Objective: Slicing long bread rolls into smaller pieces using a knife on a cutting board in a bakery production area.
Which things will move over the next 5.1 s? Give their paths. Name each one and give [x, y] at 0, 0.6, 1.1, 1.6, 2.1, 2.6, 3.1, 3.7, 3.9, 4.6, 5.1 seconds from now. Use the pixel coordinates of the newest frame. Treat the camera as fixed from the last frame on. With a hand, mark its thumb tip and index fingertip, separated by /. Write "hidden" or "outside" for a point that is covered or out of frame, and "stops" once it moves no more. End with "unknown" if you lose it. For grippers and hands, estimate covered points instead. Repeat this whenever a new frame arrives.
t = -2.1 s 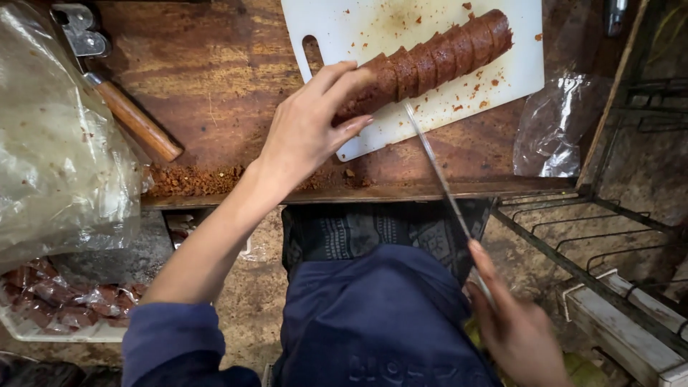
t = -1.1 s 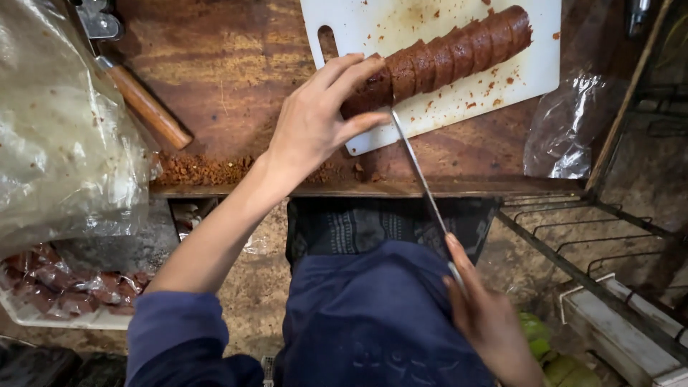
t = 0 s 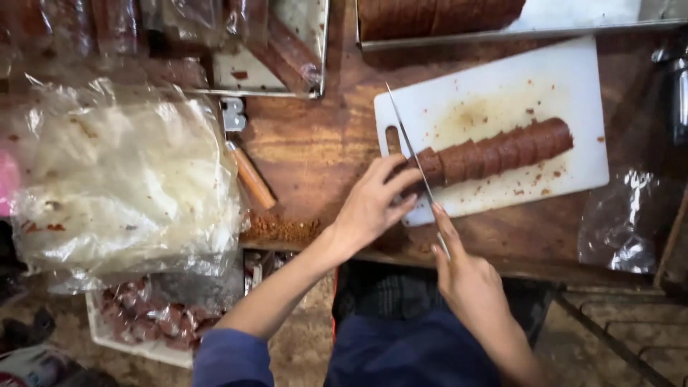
white-handled knife: [421, 177] [440, 237] [562, 240] [566, 169] [575, 130] stops
long brown bread roll: [484, 158] [492, 173] [486, 146] [471, 146] [466, 139] [489, 150] [481, 156] [475, 147] [476, 147] [483, 154] [491, 154]
left hand: [415, 196]/[419, 175] [417, 195]/[410, 163] [423, 167]/[436, 134] [550, 150]/[570, 99] [526, 140]/[542, 100] [483, 173]/[488, 126] [398, 209]/[387, 153] [413, 189]/[390, 126] [410, 186]/[386, 125] [435, 197]/[413, 153] [444, 200]/[427, 143]
right hand: [435, 252]/[439, 208] [467, 326]/[469, 274] [553, 331]/[610, 289] [545, 241]/[588, 210] [558, 209]/[606, 171] [511, 151]/[550, 102] [504, 162]/[564, 122] [507, 153]/[562, 115] [507, 152]/[560, 115] [507, 148]/[556, 104] [513, 161]/[532, 96]

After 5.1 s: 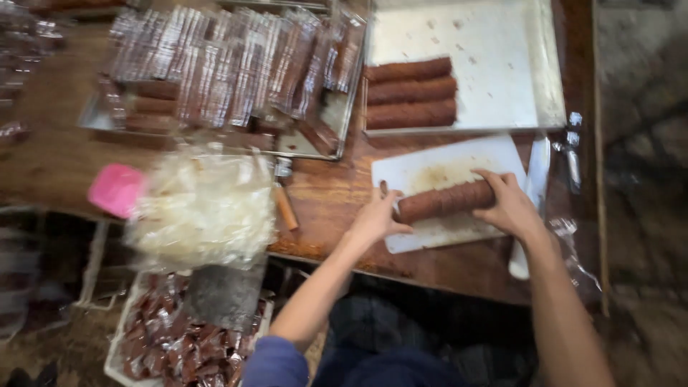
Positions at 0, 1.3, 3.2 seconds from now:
long brown bread roll: [445, 201] [446, 198] [458, 81]
left hand: [413, 232]/[401, 193] [412, 233]/[396, 196] [325, 56]/[320, 49]
right hand: [470, 215]/[475, 170] [464, 213]/[481, 163] [484, 222]/[485, 206]

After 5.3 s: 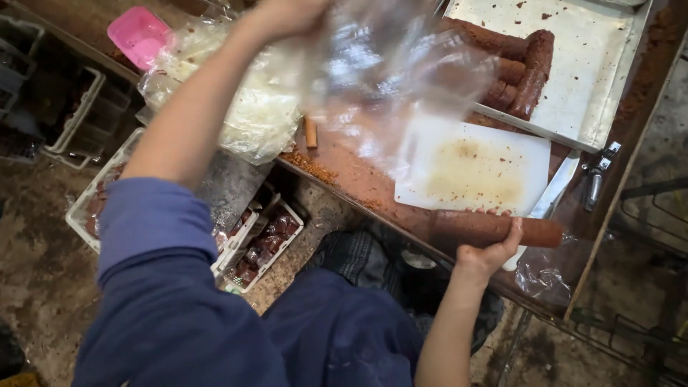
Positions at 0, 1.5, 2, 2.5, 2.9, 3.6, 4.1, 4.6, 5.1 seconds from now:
white-handled knife: [545, 204] [541, 209] [561, 228] [498, 255] [498, 241] [493, 238] [497, 248] [488, 193] [478, 241]
long brown bread roll: [497, 229] [465, 190] [466, 186] stops
clear plastic wrapper: [398, 75] [261, 84] stops
left hand: outside/[318, 12] [453, 215]/[471, 173] [498, 210]/[514, 179] [496, 203]/[509, 187] [493, 202]/[505, 185] [498, 194]/[504, 179] [481, 195]/[497, 180] [484, 195]/[492, 181] [490, 192]/[494, 181]
right hand: [519, 220]/[507, 220] [519, 240]/[549, 228] [546, 272]/[567, 240] [493, 311]/[513, 283] [486, 301]/[508, 271] [490, 286]/[510, 252] [492, 309]/[513, 273] [477, 237]/[500, 206] [466, 286]/[489, 252]

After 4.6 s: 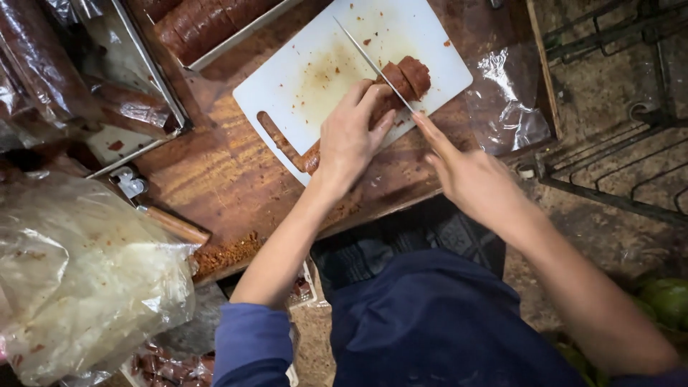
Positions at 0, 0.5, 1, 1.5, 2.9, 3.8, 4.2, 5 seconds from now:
white-handled knife: [396, 91] [433, 151] [448, 164] [381, 93] [390, 129] [426, 183] [376, 133] [419, 193]
long brown bread roll: [367, 115] [368, 120] [369, 113] [371, 112] [372, 103] [370, 109] [377, 104] [368, 113]
left hand: [395, 115]/[387, 91] [398, 112]/[389, 89] [384, 126]/[380, 97] [388, 120]/[379, 97] [371, 126]/[364, 104] [367, 142]/[357, 121] [365, 138]/[355, 119] [357, 153]/[344, 129]
right hand: [430, 167]/[421, 114] [463, 220]/[453, 167] [486, 244]/[477, 189] [422, 167]/[409, 118] [423, 198]/[414, 148] [468, 263]/[453, 216] [414, 204]/[400, 155] [467, 277]/[450, 225]

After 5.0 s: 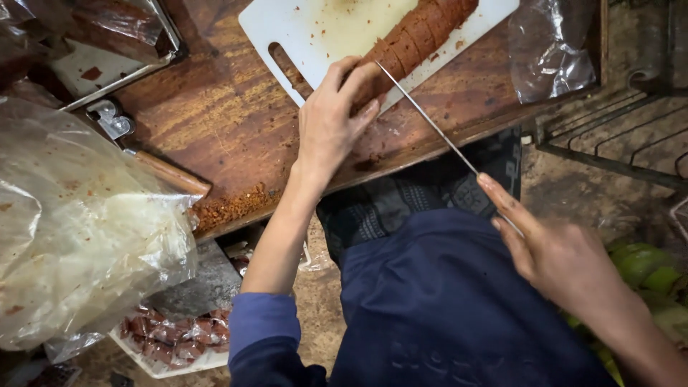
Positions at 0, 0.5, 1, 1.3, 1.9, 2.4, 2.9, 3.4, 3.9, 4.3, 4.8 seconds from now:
white-handled knife: [451, 145] [388, 74] [460, 172] [436, 164] [415, 149] [422, 162] [351, 98] [409, 164] [548, 51] outside outside
long brown bread roll: [404, 48] [407, 44] [403, 56] [401, 52] [407, 50] [401, 56] [398, 50] [400, 61] [392, 46] [394, 49] outside
left hand: [385, 98]/[375, 67] [384, 88]/[372, 61] [364, 117]/[357, 84] [367, 113]/[358, 87] [360, 96]/[348, 75] [348, 121]/[341, 95] [351, 119]/[343, 95] [348, 124]/[336, 106] [360, 110]/[333, 90] [374, 117]/[318, 77] [347, 37]/outside
right hand: [499, 234]/[486, 180] [432, 157]/[420, 102] [502, 263]/[490, 204] [488, 249]/[473, 204] [454, 220]/[442, 175] [477, 241]/[461, 204] [404, 171]/[384, 122] [460, 235]/[442, 187] [546, 118]/[558, 66] [456, 57]/outside [441, 43]/outside

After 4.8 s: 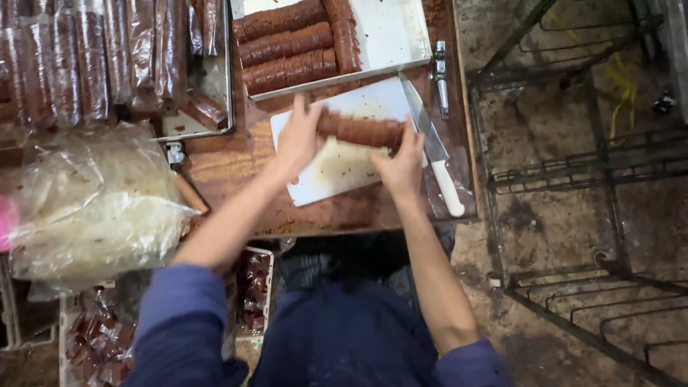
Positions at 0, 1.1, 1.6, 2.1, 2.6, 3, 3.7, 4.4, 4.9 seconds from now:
long brown bread roll: [360, 130] [356, 30] stops
long brown bread roll: hidden [158, 25] [231, 78] [355, 149] [352, 182] [352, 182] [351, 179] [321, 177] [342, 179]
clear plastic wrapper: hidden [160, 25] [230, 78] [353, 151] [316, 164] [116, 167] [90, 195] [91, 203] [91, 203]
left hand: [317, 138]/[324, 108] [177, 42]/[166, 20] [231, 113]/[240, 109] [348, 210]/[336, 160] [282, 144]/[296, 137] [30, 194]/[41, 193] [154, 210]/[148, 196] [311, 199]/[334, 145] [337, 196]/[337, 156]
right hand: [372, 157]/[406, 119] [363, 182]/[371, 159] [371, 172]/[366, 165] [353, 170]/[360, 156] [362, 171]/[348, 169] [342, 179]/[336, 174] [349, 175]/[339, 174] [321, 203]/[329, 170] [431, 182]/[431, 170]

